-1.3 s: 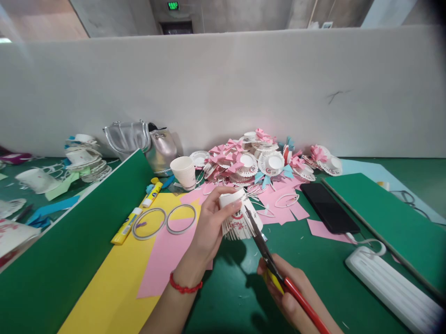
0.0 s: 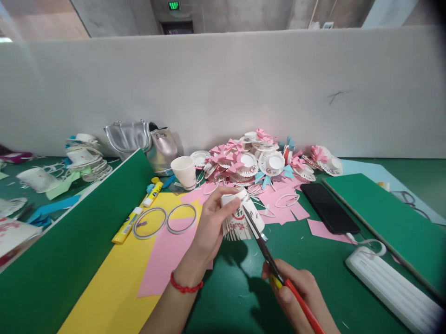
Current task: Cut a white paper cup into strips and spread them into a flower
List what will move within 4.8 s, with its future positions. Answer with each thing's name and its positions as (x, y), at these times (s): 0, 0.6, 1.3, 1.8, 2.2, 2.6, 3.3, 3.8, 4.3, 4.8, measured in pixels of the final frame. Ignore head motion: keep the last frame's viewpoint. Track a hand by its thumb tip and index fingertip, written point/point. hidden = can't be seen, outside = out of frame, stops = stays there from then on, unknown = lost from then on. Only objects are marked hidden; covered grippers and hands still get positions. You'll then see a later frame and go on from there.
white printed paper cup: (242, 214) (242, 215) (231, 208) (237, 213) (239, 214) stops
left hand: (243, 200)/(238, 195) (243, 199)/(238, 196) (232, 191)/(224, 184) (239, 197)/(231, 189) (242, 198)/(233, 191) (244, 200)/(235, 193) stops
right hand: (277, 289)/(260, 286) (270, 288)/(261, 292) (284, 327)/(256, 262) (291, 317)/(254, 275) (294, 310)/(256, 272) (291, 301)/(258, 279) (284, 288)/(260, 286) (272, 283)/(263, 290) (269, 280)/(267, 294) (266, 279)/(270, 297)

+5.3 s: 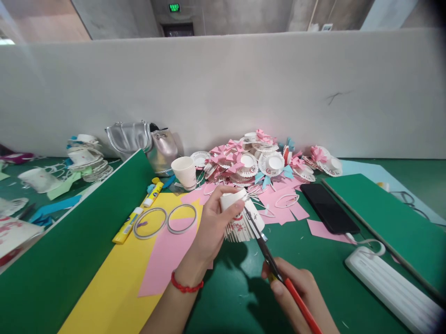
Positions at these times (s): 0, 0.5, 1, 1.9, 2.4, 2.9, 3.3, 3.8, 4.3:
white printed paper cup: (242, 216) (221, 205) (235, 213) (236, 213) (236, 214) (238, 214) (239, 214) (239, 215) (243, 217)
left hand: (246, 202)/(237, 195) (222, 189)/(208, 182) (239, 198)/(230, 192) (240, 198)/(230, 191) (240, 198)/(230, 192) (241, 199)/(231, 193) (242, 201)/(233, 194) (243, 201)/(235, 195) (247, 202)/(238, 197)
right hand: (264, 282)/(264, 294) (277, 333)/(250, 273) (286, 319)/(249, 280) (288, 312)/(252, 279) (289, 300)/(254, 281) (276, 300)/(257, 275) (274, 288)/(257, 286) (276, 294)/(258, 280) (276, 286)/(263, 289)

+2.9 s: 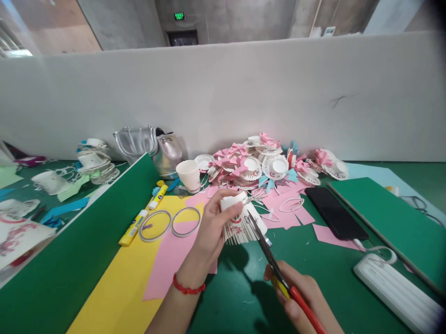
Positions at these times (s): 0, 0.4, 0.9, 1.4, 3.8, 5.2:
right hand: (283, 307)/(262, 281) (280, 295)/(262, 292) (282, 301)/(263, 286) (282, 293)/(268, 295) unknown

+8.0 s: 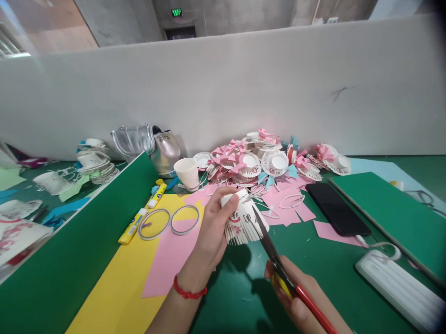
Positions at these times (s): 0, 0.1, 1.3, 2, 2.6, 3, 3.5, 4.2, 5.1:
white printed paper cup: (245, 217) (245, 219) (246, 218) (250, 221) (251, 222) (248, 224) (235, 213) (244, 218) (244, 218)
left hand: (240, 196)/(236, 194) (240, 196)/(236, 194) (240, 197)/(236, 195) (249, 200)/(245, 199) (249, 201)/(246, 200) (254, 207)/(244, 199) (235, 194)/(228, 190) (243, 200)/(237, 194) (245, 201)/(240, 196)
right hand: (295, 298)/(266, 288) (296, 296)/(266, 288) (286, 292)/(269, 292) (291, 297)/(268, 286) (286, 291)/(272, 293) (282, 306)/(264, 285) (296, 318)/(258, 279) (290, 324)/(260, 283) (281, 314)/(265, 287)

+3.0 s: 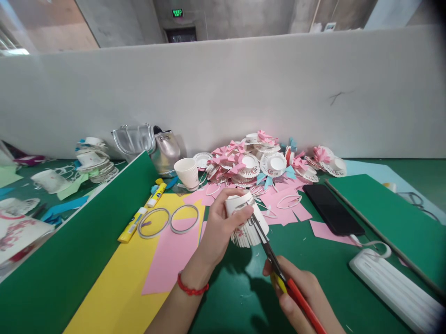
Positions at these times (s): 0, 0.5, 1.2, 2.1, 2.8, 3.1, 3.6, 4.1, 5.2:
white printed paper cup: (247, 221) (235, 211) (243, 215) (243, 215) (247, 219) (248, 219) (249, 219) (249, 221) (240, 216)
left hand: (252, 205)/(243, 197) (234, 192)/(228, 189) (243, 198)/(236, 193) (244, 199)/(239, 194) (251, 204)/(246, 198) (250, 204)/(246, 199) (249, 202)/(246, 199) (249, 202)/(247, 199) (242, 197)/(236, 193)
right hand: (278, 297)/(262, 279) (290, 308)/(256, 275) (285, 313)/(258, 278) (277, 305)/(262, 282) (286, 309)/(261, 282) (283, 303)/(262, 284) (283, 302)/(264, 290) (276, 297)/(264, 291) (293, 328)/(258, 284)

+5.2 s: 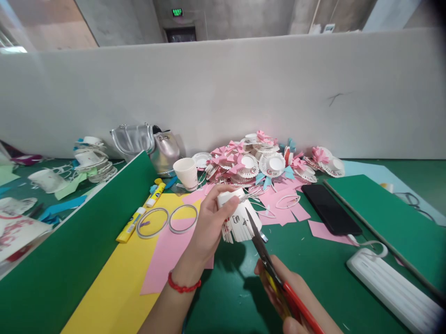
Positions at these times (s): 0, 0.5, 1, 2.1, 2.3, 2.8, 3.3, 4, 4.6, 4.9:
white printed paper cup: (239, 216) (241, 217) (241, 216) (243, 216) (242, 216) (242, 216) (246, 220) (245, 220) (244, 219) (227, 207)
left hand: (241, 197)/(235, 193) (245, 202)/(237, 193) (245, 203)/(236, 195) (244, 200)/(237, 195) (244, 199)/(237, 195) (243, 201)/(237, 196) (247, 202)/(242, 199) (247, 203)/(241, 200) (247, 202)/(241, 197) (229, 190)/(221, 185)
right hand: (290, 327)/(256, 283) (287, 322)/(254, 279) (286, 308)/(257, 277) (275, 296)/(261, 284) (274, 294)/(261, 284) (276, 312)/(259, 285) (279, 301)/(261, 285) (275, 298)/(262, 289) (264, 298)/(257, 281) (278, 324)/(250, 269)

